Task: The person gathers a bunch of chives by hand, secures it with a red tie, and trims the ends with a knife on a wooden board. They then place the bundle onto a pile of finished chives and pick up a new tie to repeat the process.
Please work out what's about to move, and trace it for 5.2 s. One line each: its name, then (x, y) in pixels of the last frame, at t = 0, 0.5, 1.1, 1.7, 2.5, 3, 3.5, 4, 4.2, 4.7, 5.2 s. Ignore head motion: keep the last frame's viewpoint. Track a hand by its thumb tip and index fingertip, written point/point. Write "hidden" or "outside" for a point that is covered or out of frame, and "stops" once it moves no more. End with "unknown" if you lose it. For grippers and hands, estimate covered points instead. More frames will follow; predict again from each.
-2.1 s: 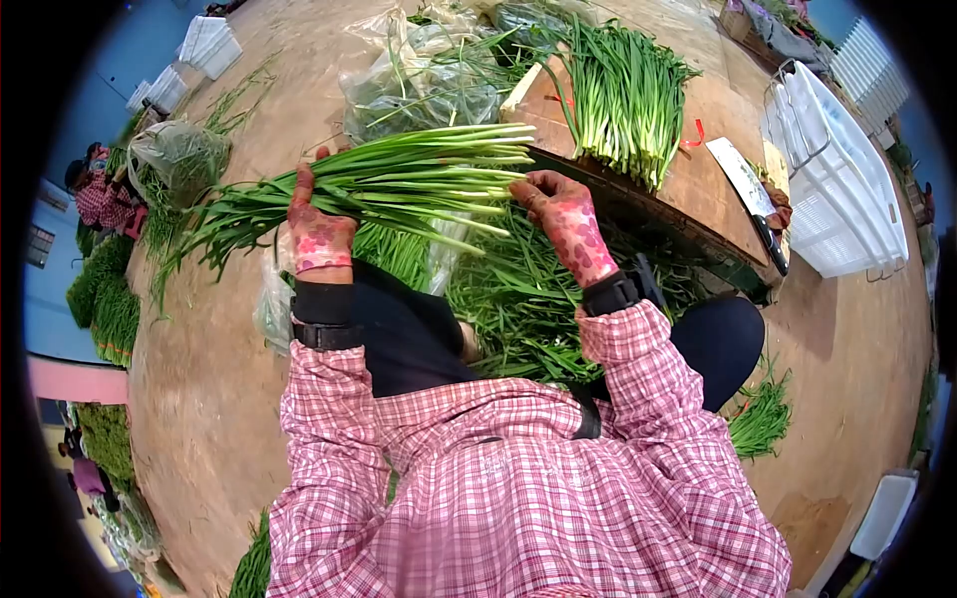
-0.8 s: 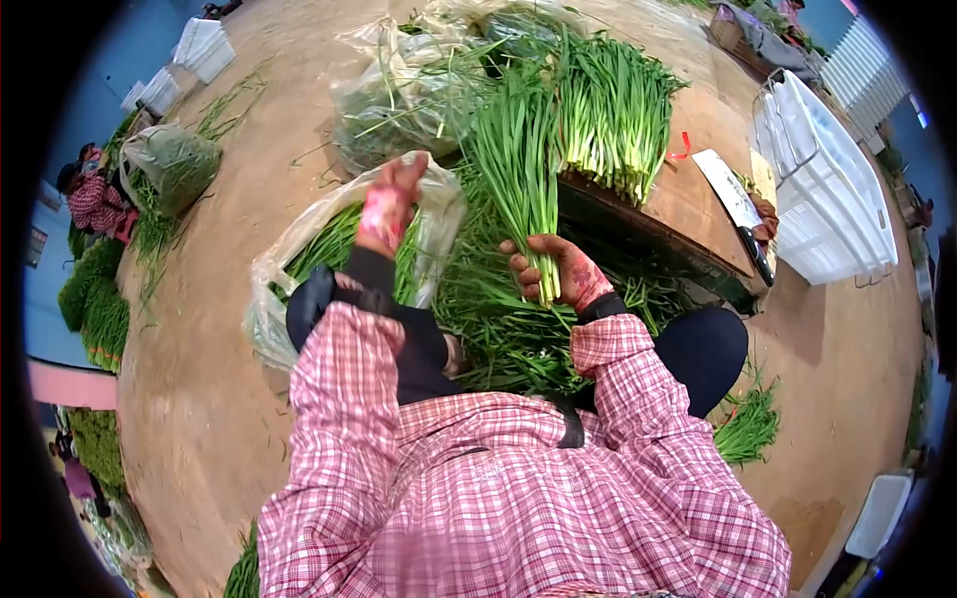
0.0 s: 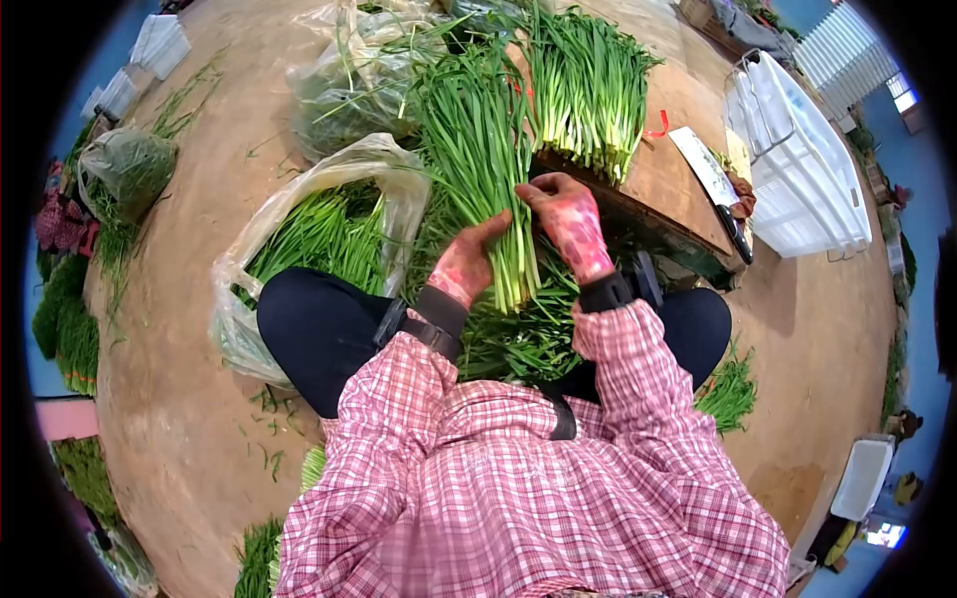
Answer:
bunch of green chives: (484, 167) (484, 173) (461, 168) (453, 166) (446, 174) (386, 160) (408, 149) (444, 165) (453, 159) (460, 161) (462, 172)
left hand: (500, 214)/(519, 208) (511, 229)/(517, 217) (478, 186)/(514, 189) (482, 195)/(511, 190) (493, 215)/(498, 209) (446, 186)/(451, 171) (472, 194)/(473, 188) (482, 196)/(479, 185) (478, 186)/(487, 182) (476, 200)/(509, 193) (492, 212)/(505, 186)
right hand: (525, 188)/(537, 188) (552, 197)/(550, 200) (517, 232)/(522, 233) (517, 218)/(524, 224) (509, 227)/(515, 220) (537, 237)/(533, 204) (494, 252)/(507, 226) (527, 243)/(540, 225) (505, 250)/(509, 243) (511, 235)/(517, 231) (566, 227)/(570, 212)

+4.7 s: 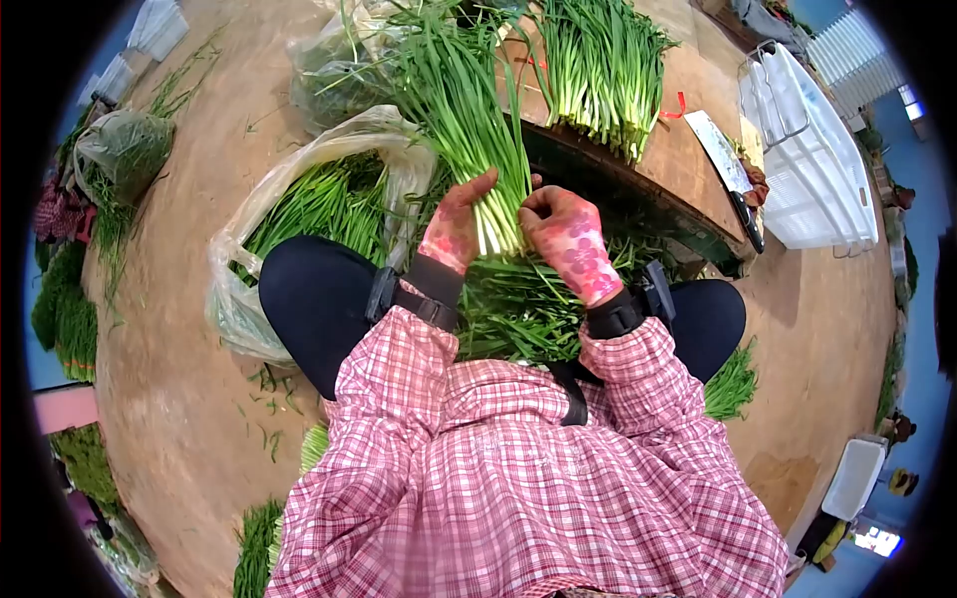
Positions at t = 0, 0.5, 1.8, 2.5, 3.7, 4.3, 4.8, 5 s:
bunch of green chives: (473, 132) (473, 143) (470, 146) (460, 139) (493, 144) (483, 142) (543, 118) (537, 125)
left hand: (489, 172)/(523, 167) (505, 186)/(518, 160) (502, 189)/(510, 183) (498, 199)/(503, 190) (483, 194)/(503, 197) (509, 188)/(526, 188) (506, 148)/(524, 165) (541, 172)/(562, 184)
right hand: (525, 211)/(530, 206) (581, 204)/(586, 189) (533, 213)/(536, 200) (513, 226)/(515, 211) (526, 212)/(508, 219) (489, 254)/(492, 239) (548, 225)/(513, 215) (539, 218)/(506, 223)

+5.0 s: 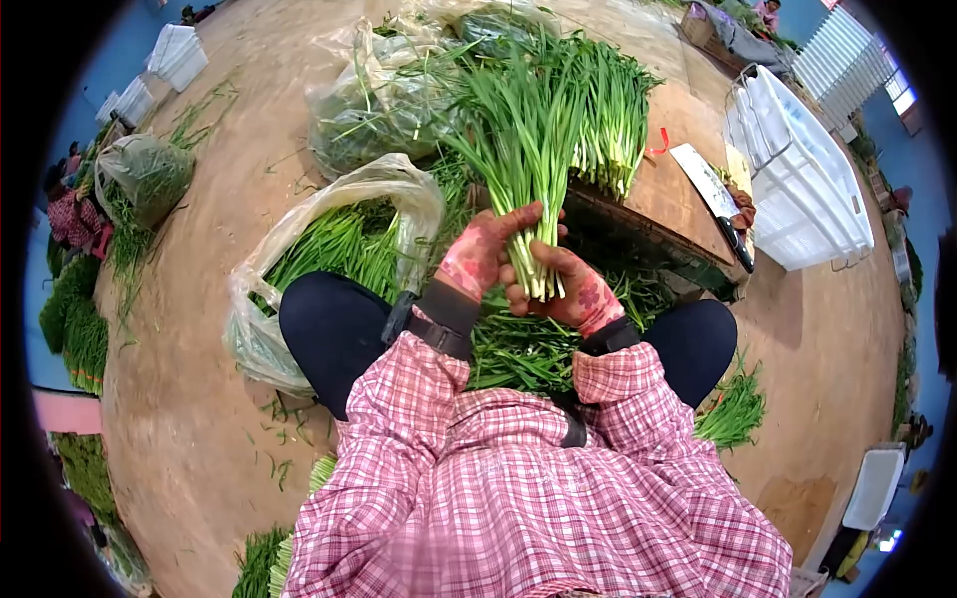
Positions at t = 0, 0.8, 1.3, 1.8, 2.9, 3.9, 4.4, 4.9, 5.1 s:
bunch of green chives: (528, 167) (514, 187) (510, 187) (513, 192) stops
left hand: (533, 208)/(553, 220) (513, 225)/(543, 227) (501, 220)/(539, 223) (519, 248)/(535, 246) (499, 241)/(504, 241) (506, 245)/(545, 244) (506, 246)/(550, 238) (532, 241)/(551, 242) (540, 264)/(542, 243)
right hand: (531, 249)/(504, 254) (544, 177)/(538, 170) (575, 104)/(567, 111) (534, 236)/(524, 226) (518, 255)/(520, 238) (523, 209)/(530, 208) (524, 164)/(516, 151) (592, 259)/(608, 259) (547, 239)/(541, 246)

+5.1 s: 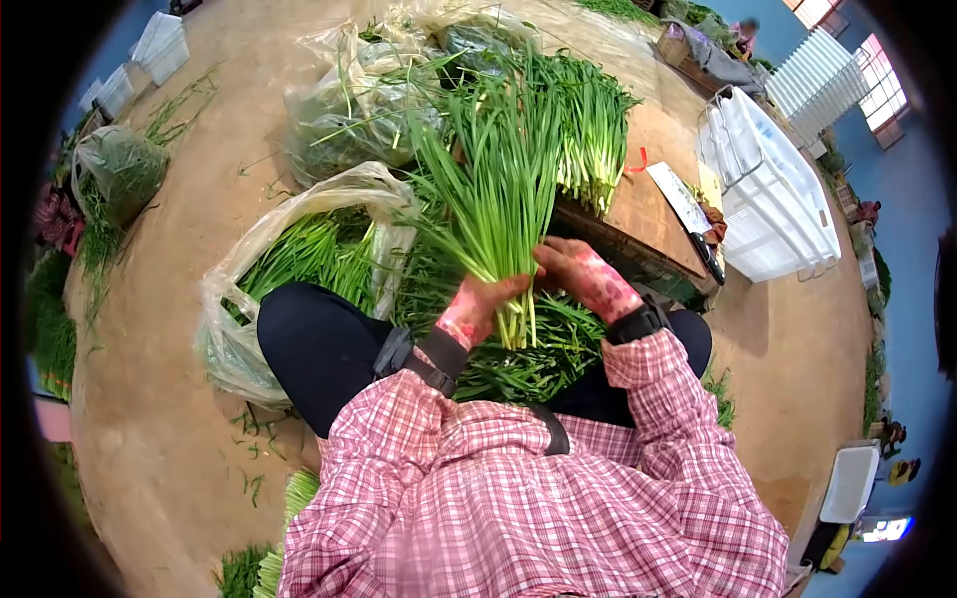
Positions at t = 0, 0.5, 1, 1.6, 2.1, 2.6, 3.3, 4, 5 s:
bunch of green chives: (501, 212) (512, 147) (557, 72) (461, 165) (441, 188) (435, 186) (442, 192) (414, 191) (398, 199)
left hand: (529, 277)/(530, 256) (542, 241)/(530, 197) (525, 124)/(529, 102) (514, 180)/(521, 176) (499, 209)/(507, 210) (491, 216)/(496, 199) (496, 236)/(501, 208) (471, 220)/(458, 183) (446, 191)/(426, 171)
right hand: (536, 253)/(528, 259) (545, 157)/(542, 139) (555, 94)/(549, 84) (549, 214)/(552, 200) (524, 270)/(533, 272) (518, 256)/(521, 246) (506, 257)/(513, 260) (604, 260)/(604, 261) (581, 228)/(555, 222)

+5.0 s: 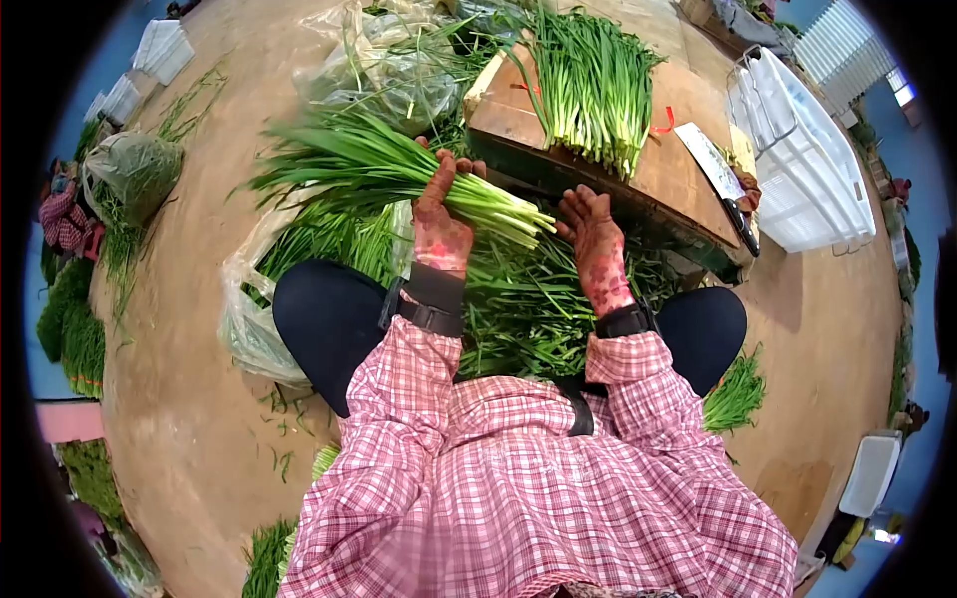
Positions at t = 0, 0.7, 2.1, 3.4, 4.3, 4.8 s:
bunch of green chives: (401, 172) (497, 115) (427, 149) (440, 146) (453, 159) (443, 143)
left hand: (450, 160)/(429, 141) (448, 85)/(441, 83) (505, 166)/(511, 160) (483, 158)/(495, 147) (494, 179)/(498, 150) (498, 171)/(507, 154)
right hand: (603, 193)/(577, 187) (522, 210)/(516, 217) (581, 195)/(535, 191) (518, 264)/(522, 245) (563, 206)/(554, 191) (507, 274)/(510, 237)

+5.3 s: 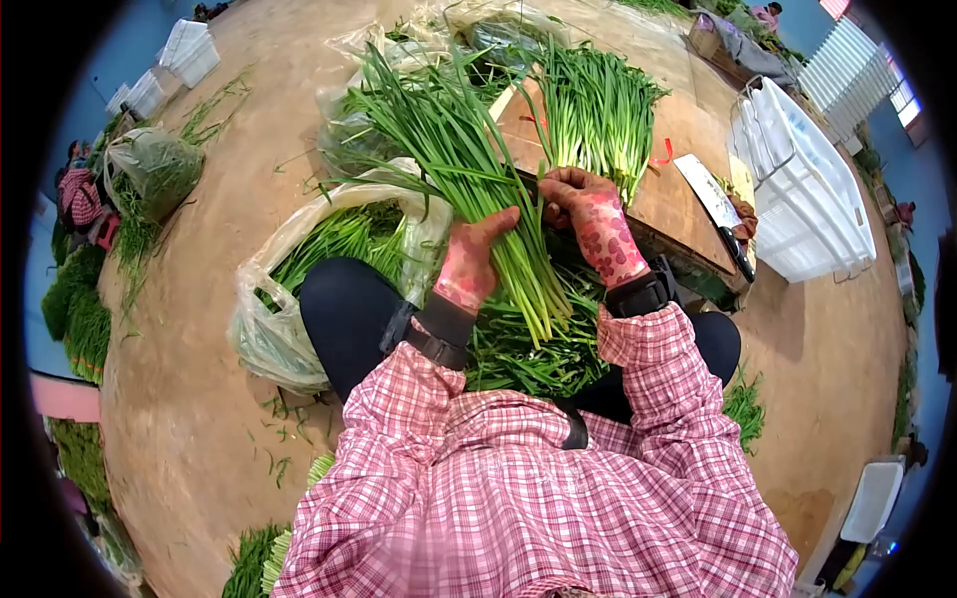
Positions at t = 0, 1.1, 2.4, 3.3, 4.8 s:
bunch of green chives: (471, 182) (400, 177) (410, 165) (400, 141) (601, 124)
left hand: (514, 211)/(524, 198) (444, 185)/(449, 170) (480, 167)/(470, 163) (471, 149)/(476, 146) (624, 130)/(628, 132)
right hand: (542, 184)/(541, 187) (614, 295)/(616, 297) (538, 243)/(545, 242) (512, 261)/(515, 204) (654, 135)/(648, 127)

